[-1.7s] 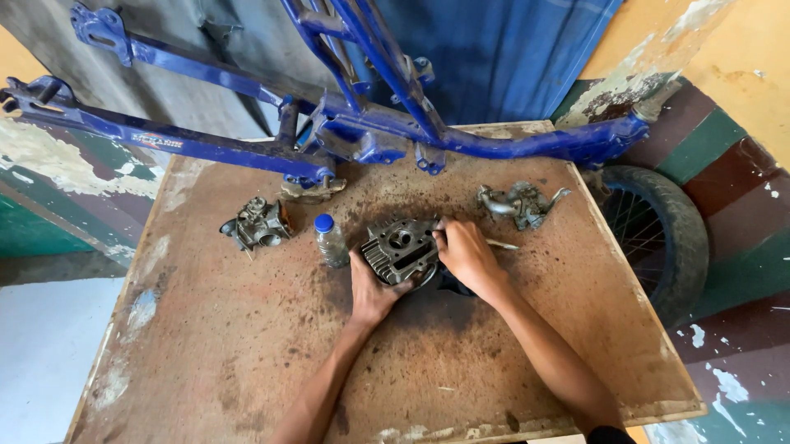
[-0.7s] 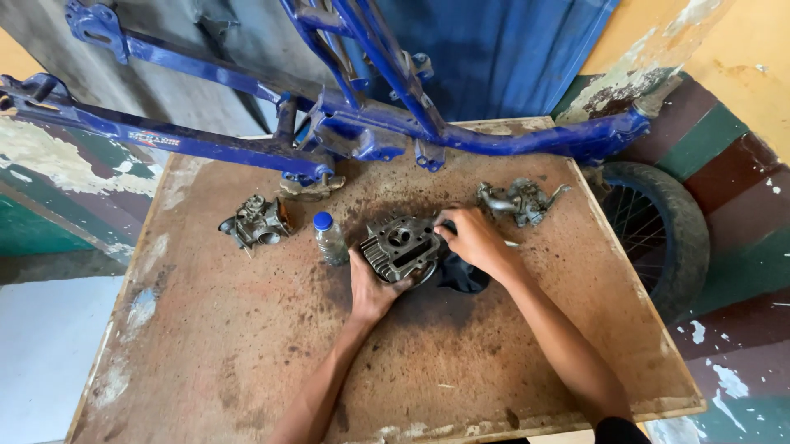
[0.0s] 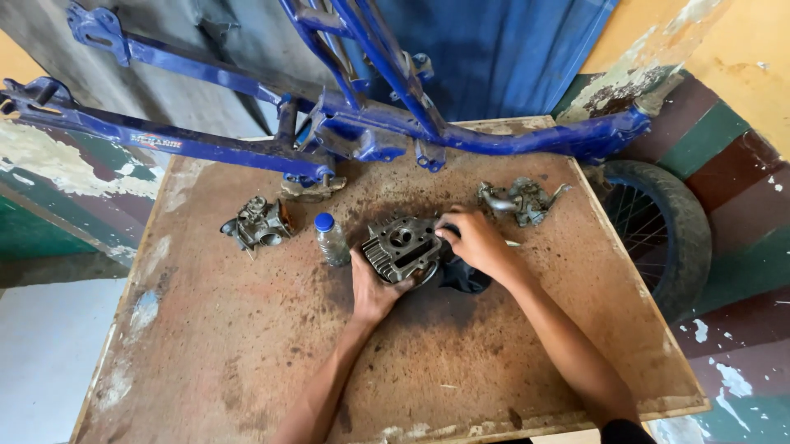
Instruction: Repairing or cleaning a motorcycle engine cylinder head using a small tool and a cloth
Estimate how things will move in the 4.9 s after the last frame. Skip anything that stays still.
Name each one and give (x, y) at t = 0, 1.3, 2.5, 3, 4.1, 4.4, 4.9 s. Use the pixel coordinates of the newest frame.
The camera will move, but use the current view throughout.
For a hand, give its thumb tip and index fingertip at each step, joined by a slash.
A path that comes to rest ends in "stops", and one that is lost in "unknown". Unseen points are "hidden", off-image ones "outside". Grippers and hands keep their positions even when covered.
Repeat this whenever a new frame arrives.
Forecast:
small dark abrasive piece: (449, 229) (442, 212) (450, 217) (447, 223) (435, 210) (438, 225) (440, 225)
right hand: (438, 235)/(436, 233) (433, 218)/(431, 216) (436, 221)/(436, 221) (434, 227)/(434, 225) (428, 221)/(430, 218) (427, 237)/(430, 233) (430, 233)/(434, 231)

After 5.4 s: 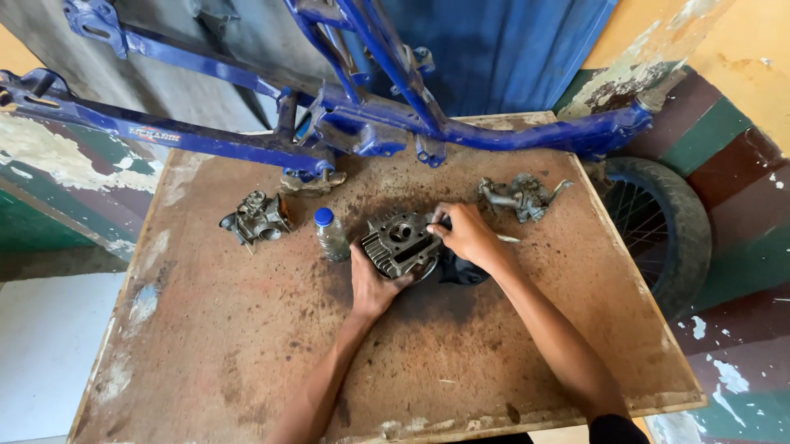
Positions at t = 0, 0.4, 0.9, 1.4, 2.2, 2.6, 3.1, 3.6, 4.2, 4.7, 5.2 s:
small dark abrasive piece: (442, 222) (446, 231) (437, 239) (444, 236) (446, 251) (439, 254) (406, 264) (404, 263) (397, 245) (397, 253) (419, 254)
left hand: (417, 275)/(368, 232) (418, 275)/(368, 233) (417, 272)/(368, 234) (419, 273)/(369, 242) (420, 275)/(367, 240) (419, 274)/(368, 242) (419, 271)/(369, 244) (417, 271)/(369, 244) (414, 274)/(354, 241) (417, 271)/(371, 245) (418, 274)/(368, 246)
right hand: (431, 235)/(434, 230) (434, 239)/(437, 235) (429, 248)/(431, 245) (433, 243)/(435, 239) (433, 256)/(430, 256) (427, 260)/(427, 261) (408, 271)/(405, 269) (405, 270)/(404, 270) (400, 252)/(397, 256) (396, 261)/(396, 261) (434, 270)/(426, 265)

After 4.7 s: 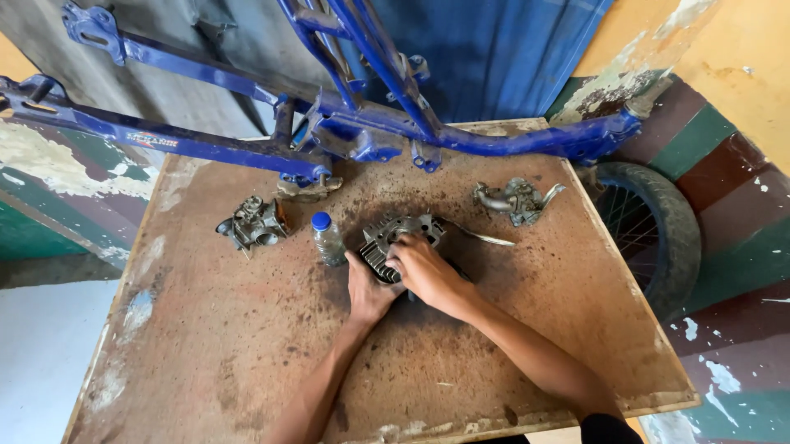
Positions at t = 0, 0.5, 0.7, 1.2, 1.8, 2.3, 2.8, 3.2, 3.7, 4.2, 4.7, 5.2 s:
small dark abrasive piece: (394, 257) (415, 258) (433, 243) (399, 256) (405, 250) (436, 223) (425, 225) (431, 234) (421, 212) (419, 210) (420, 231) (413, 212)
right hand: (393, 265)/(393, 265) (430, 274)/(423, 269) (433, 248)/(432, 251) (401, 256)/(400, 261) (413, 253)/(402, 254) (440, 233)/(436, 229) (426, 234)/(426, 232) (433, 243)/(435, 243) (418, 222)/(419, 220) (414, 218)/(418, 215) (414, 238)/(413, 236) (405, 218)/(405, 213)

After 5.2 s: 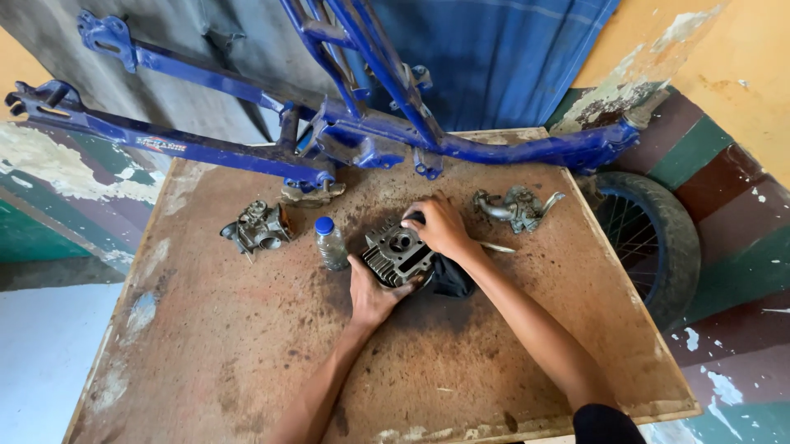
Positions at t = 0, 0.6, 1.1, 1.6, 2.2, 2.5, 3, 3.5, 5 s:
small dark abrasive piece: (415, 218) (427, 228) (431, 220) (407, 220) (410, 227) (409, 228) (407, 227) (408, 242) (379, 244)
right hand: (406, 224)/(407, 219) (418, 237)/(419, 231) (420, 229)/(420, 224) (397, 228)/(397, 223) (405, 233)/(406, 233) (401, 233)/(398, 232) (406, 230)/(405, 229) (414, 251)/(415, 253) (390, 248)/(380, 249)

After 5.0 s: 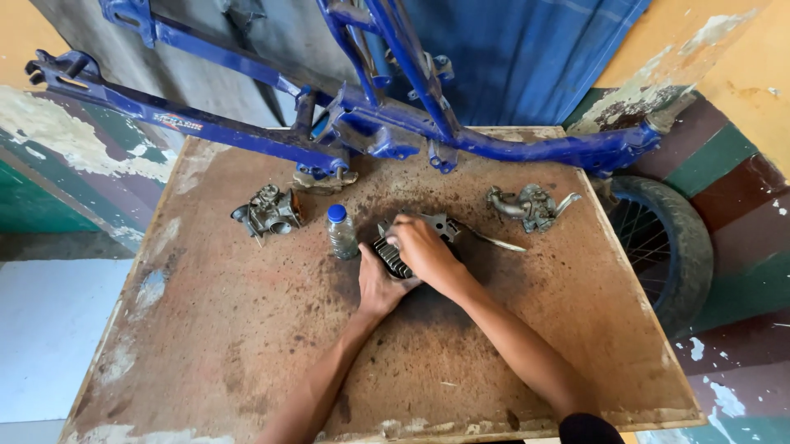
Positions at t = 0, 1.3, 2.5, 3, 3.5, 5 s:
small dark abrasive piece: (391, 236) (406, 216) (388, 224) (396, 232) (401, 237) (427, 221)
right hand: (403, 240)/(392, 240) (400, 221)/(405, 217) (386, 230)/(386, 227) (392, 238)/(394, 237) (399, 245)/(400, 242) (426, 230)/(427, 224)

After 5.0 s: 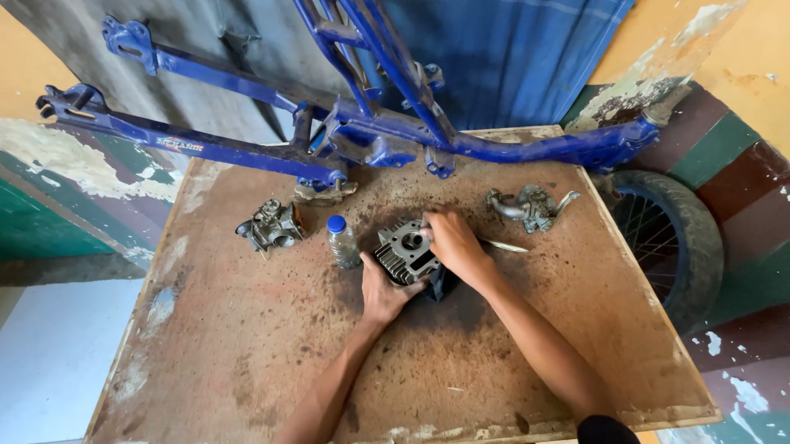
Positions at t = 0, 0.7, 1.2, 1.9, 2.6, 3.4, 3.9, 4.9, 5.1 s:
small dark abrasive piece: (426, 227) (427, 234) (409, 242) (386, 236) (398, 234) (395, 232) (438, 217) (412, 216) (409, 210)
right hand: (425, 236)/(426, 230) (439, 249)/(433, 243) (420, 250)/(408, 248) (388, 243)/(385, 240) (394, 238)/(392, 237) (393, 239)/(392, 235) (431, 221)/(433, 218) (409, 223)/(408, 220) (404, 218)/(405, 213)

